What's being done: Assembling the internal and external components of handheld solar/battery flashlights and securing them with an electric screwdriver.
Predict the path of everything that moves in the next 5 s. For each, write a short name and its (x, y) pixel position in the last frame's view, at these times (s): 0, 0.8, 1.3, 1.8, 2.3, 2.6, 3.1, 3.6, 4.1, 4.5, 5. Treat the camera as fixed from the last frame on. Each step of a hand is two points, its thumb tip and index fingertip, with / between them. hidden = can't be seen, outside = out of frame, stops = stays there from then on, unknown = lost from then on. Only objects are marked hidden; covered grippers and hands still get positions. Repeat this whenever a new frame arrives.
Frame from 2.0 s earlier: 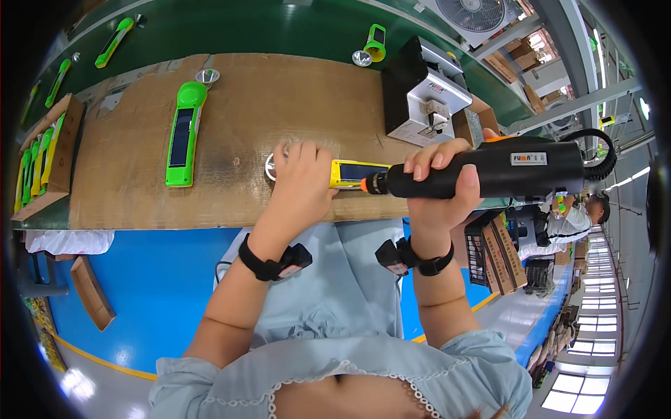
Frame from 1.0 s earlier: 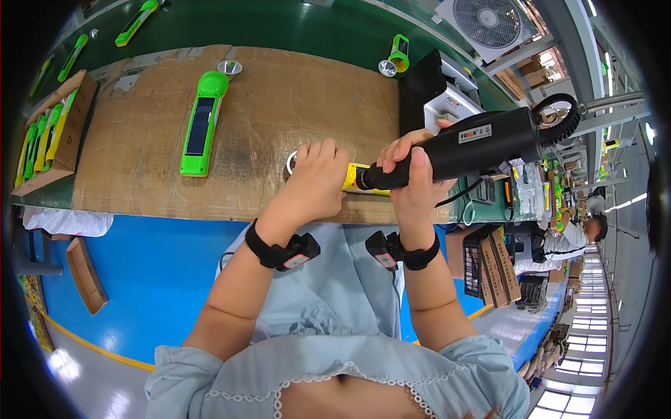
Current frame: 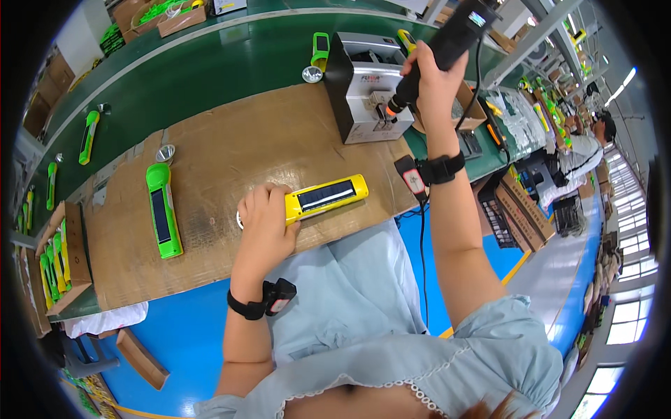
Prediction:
black electric screwdriver: (440, 52) (377, 112) (379, 122) (372, 143) (368, 131) (374, 123) (367, 124) (325, 120) (349, 109) (401, 118) (438, 135)
yellow solar flashlight: (311, 201) (285, 215) (282, 216) (282, 226) (285, 221) (286, 217) (281, 213) (281, 213) (297, 214) (308, 219) (303, 204)
left hand: (294, 224)/(290, 194) (284, 229)/(288, 195) (300, 224)/(290, 195) (301, 235)/(297, 206) (302, 232)/(299, 204) (306, 225)/(298, 201) (302, 223)/(290, 194) (298, 222)/(289, 189) (299, 220)/(290, 186) (287, 215)/(283, 186) (287, 212)/(274, 192)
right hand: (416, 44)/(438, 41) (318, 143)/(316, 143) (351, 142)/(351, 78) (382, 191)/(329, 107) (365, 173)/(328, 98) (338, 159)/(340, 97) (318, 152)/(330, 98) (274, 165)/(287, 115) (299, 142)/(315, 93) (356, 136)/(379, 87) (398, 157)/(442, 124)

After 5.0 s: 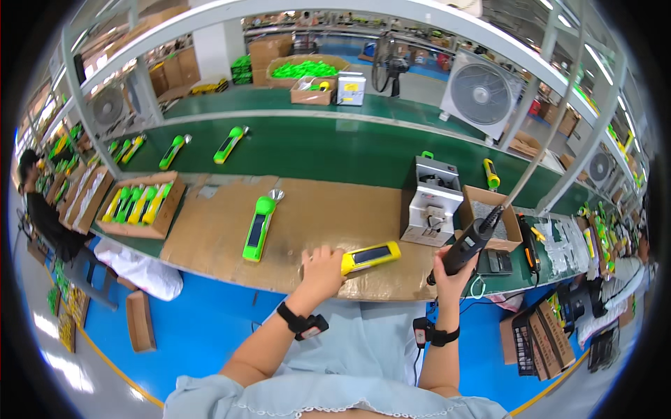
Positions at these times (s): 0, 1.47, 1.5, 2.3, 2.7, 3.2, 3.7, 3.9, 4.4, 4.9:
black electric screwdriver: (467, 247) (439, 224) (444, 225) (453, 209) (470, 199) (468, 180) (473, 205) (500, 182) (481, 192) (448, 231)
yellow solar flashlight: (356, 260) (396, 166) stops
green solar flashlight: (259, 227) (259, 227) (259, 227) (322, 252) (361, 269) (360, 274) (361, 271) (361, 269) (361, 268) (360, 263)
left hand: (343, 274)/(340, 256) (330, 224)/(319, 202) (319, 228)/(306, 208) (331, 267)/(330, 246) (379, 279)/(375, 257) (381, 282)/(374, 262) (382, 282)/(374, 261) (382, 282)/(374, 261) (383, 282)/(376, 262) (383, 276)/(381, 255)
right hand: (433, 258)/(472, 239) (414, 277)/(421, 275) (415, 276)/(421, 275) (438, 226)/(477, 210) (451, 202)/(478, 194) (451, 176)/(464, 171) (458, 196)/(472, 183) (482, 170)/(494, 154) (462, 184)/(473, 171) (426, 226)/(444, 219)

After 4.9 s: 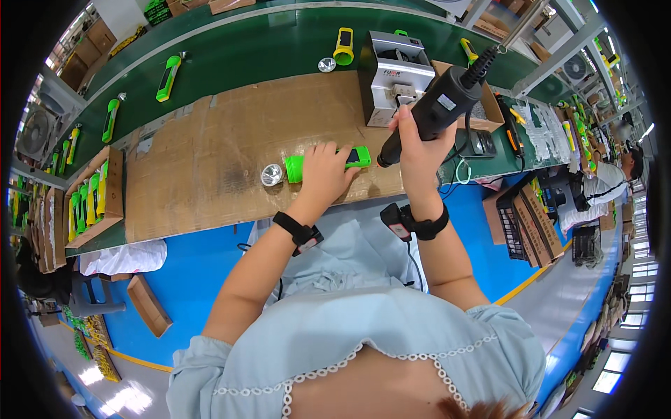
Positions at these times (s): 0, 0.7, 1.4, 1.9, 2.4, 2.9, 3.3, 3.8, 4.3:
black electric screwdriver: (430, 113) (422, 109) (447, 115) (443, 114) (423, 116) (415, 112) (421, 118) (450, 55) (440, 92)
left hand: (356, 170)/(349, 146) (371, 167)/(365, 157) (372, 164)/(369, 159) (370, 166)/(372, 155) (370, 171)/(364, 147) (368, 172)/(362, 149) stops
right hand: (401, 108)/(422, 98) (388, 104)/(416, 94) (422, 107)/(444, 99) (414, 108)/(437, 98) (397, 111)/(413, 92) (382, 116)/(398, 99) (398, 115)/(412, 92) (430, 47)/(446, 47) (405, 88)/(435, 78)

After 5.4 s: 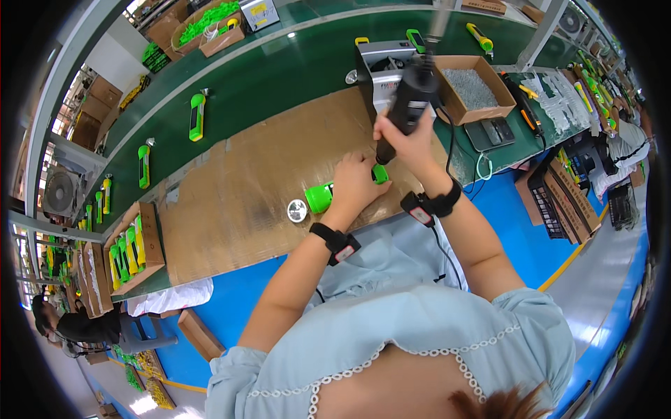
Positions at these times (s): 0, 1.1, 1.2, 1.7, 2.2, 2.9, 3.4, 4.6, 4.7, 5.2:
black electric screwdriver: (407, 108) (418, 110) (412, 113) (375, 133) (345, 127) (428, 102) (433, 58) (369, 117) (374, 116) (373, 129)
green solar flashlight: (347, 186) (347, 185) (349, 185) (341, 188) (343, 185) (357, 188) (359, 188) (356, 191) (357, 191) (361, 197)
left hand: (387, 184)/(374, 165) (341, 202)/(329, 182) (342, 201)/(329, 181) (345, 199)/(330, 180) (336, 202)/(324, 178) (340, 209)/(335, 181) (336, 210)/(334, 180) (339, 212)/(336, 181) (342, 211)/(336, 181) (355, 212)/(347, 190)
right hand: (378, 117)/(399, 89) (380, 120)/(403, 92) (371, 128)/(394, 98) (339, 150)/(354, 116) (310, 163)/(337, 137) (384, 126)/(407, 85) (409, 57)/(429, 47) (332, 141)/(351, 112) (342, 133)/(352, 104) (336, 147)/(359, 119)

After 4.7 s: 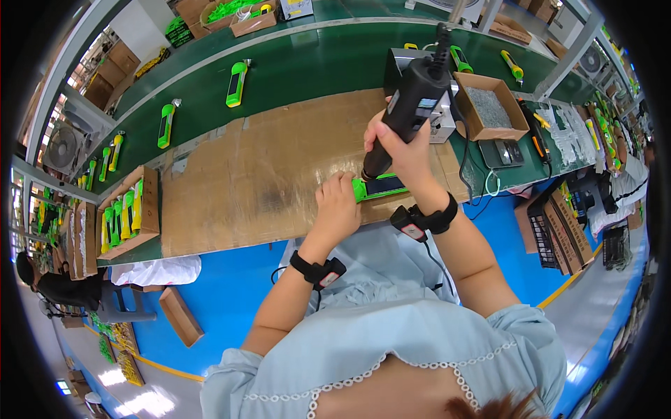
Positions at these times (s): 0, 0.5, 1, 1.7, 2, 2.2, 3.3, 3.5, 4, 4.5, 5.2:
black electric screwdriver: (407, 113) (385, 128) (390, 123) (437, 110) (461, 108) (465, 110) (412, 114) (404, 117) (408, 110) (397, 115) (373, 131)
left hand: (352, 205)/(351, 174) (365, 208)/(361, 184) (365, 207)/(365, 186) (377, 180)/(375, 174) (359, 169)/(364, 161) (360, 170)/(364, 163) (370, 186)/(359, 171) (370, 187)/(355, 174) (375, 192)/(357, 174) (374, 192)/(356, 174) (363, 194)/(357, 168)
right hand: (374, 123)/(387, 98) (366, 136)/(391, 114) (367, 132)/(390, 105) (393, 115)/(418, 93) (404, 112)/(433, 96) (402, 116)/(432, 102) (364, 119)/(394, 104) (358, 121)/(389, 106) (364, 117)/(393, 103) (358, 124)/(384, 109) (368, 125)/(385, 106)

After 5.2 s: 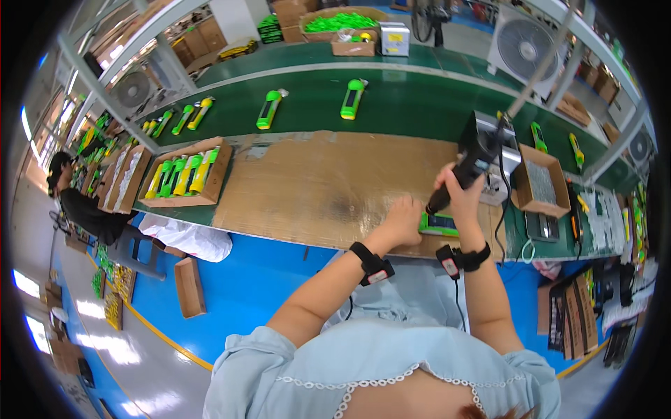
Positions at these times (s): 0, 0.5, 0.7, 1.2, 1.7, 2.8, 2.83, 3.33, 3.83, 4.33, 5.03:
black electric screwdriver: (464, 173) (518, 215) (512, 229) (517, 170) (517, 170) (517, 170) (517, 170) (517, 170) (540, 189) (561, 160) (540, 170)
green solar flashlight: (432, 223) (434, 223) (426, 220) (399, 173) (410, 120) (417, 117) stops
green solar flashlight: (352, 98) (352, 98) (352, 98) (352, 98) (352, 98) (294, 102) (295, 102) (355, 161) (391, 191) (438, 234) (454, 217)
green solar flashlight: (269, 109) (269, 109) (269, 109) (269, 109) (269, 109) (275, 108) (274, 108) (327, 152) (336, 174) stops
left hand: (415, 231)/(417, 207) (413, 230)/(415, 216) (405, 223)/(405, 210) (385, 191)/(377, 178) (402, 136)/(397, 130) (299, 118)/(279, 119) (300, 118)/(281, 119) (349, 193)/(332, 180) (379, 227)/(377, 191) (408, 241)/(424, 223) (431, 231)/(428, 207)
right hand: (442, 171)/(459, 158) (509, 199)/(525, 179) (499, 225)/(518, 201) (484, 236)/(485, 242) (483, 241)/(482, 245) (484, 243)/(484, 246) (485, 243)/(484, 247) (484, 238)/(482, 238) (491, 191)/(532, 178) (521, 146)/(541, 142) (499, 160)/(519, 149)

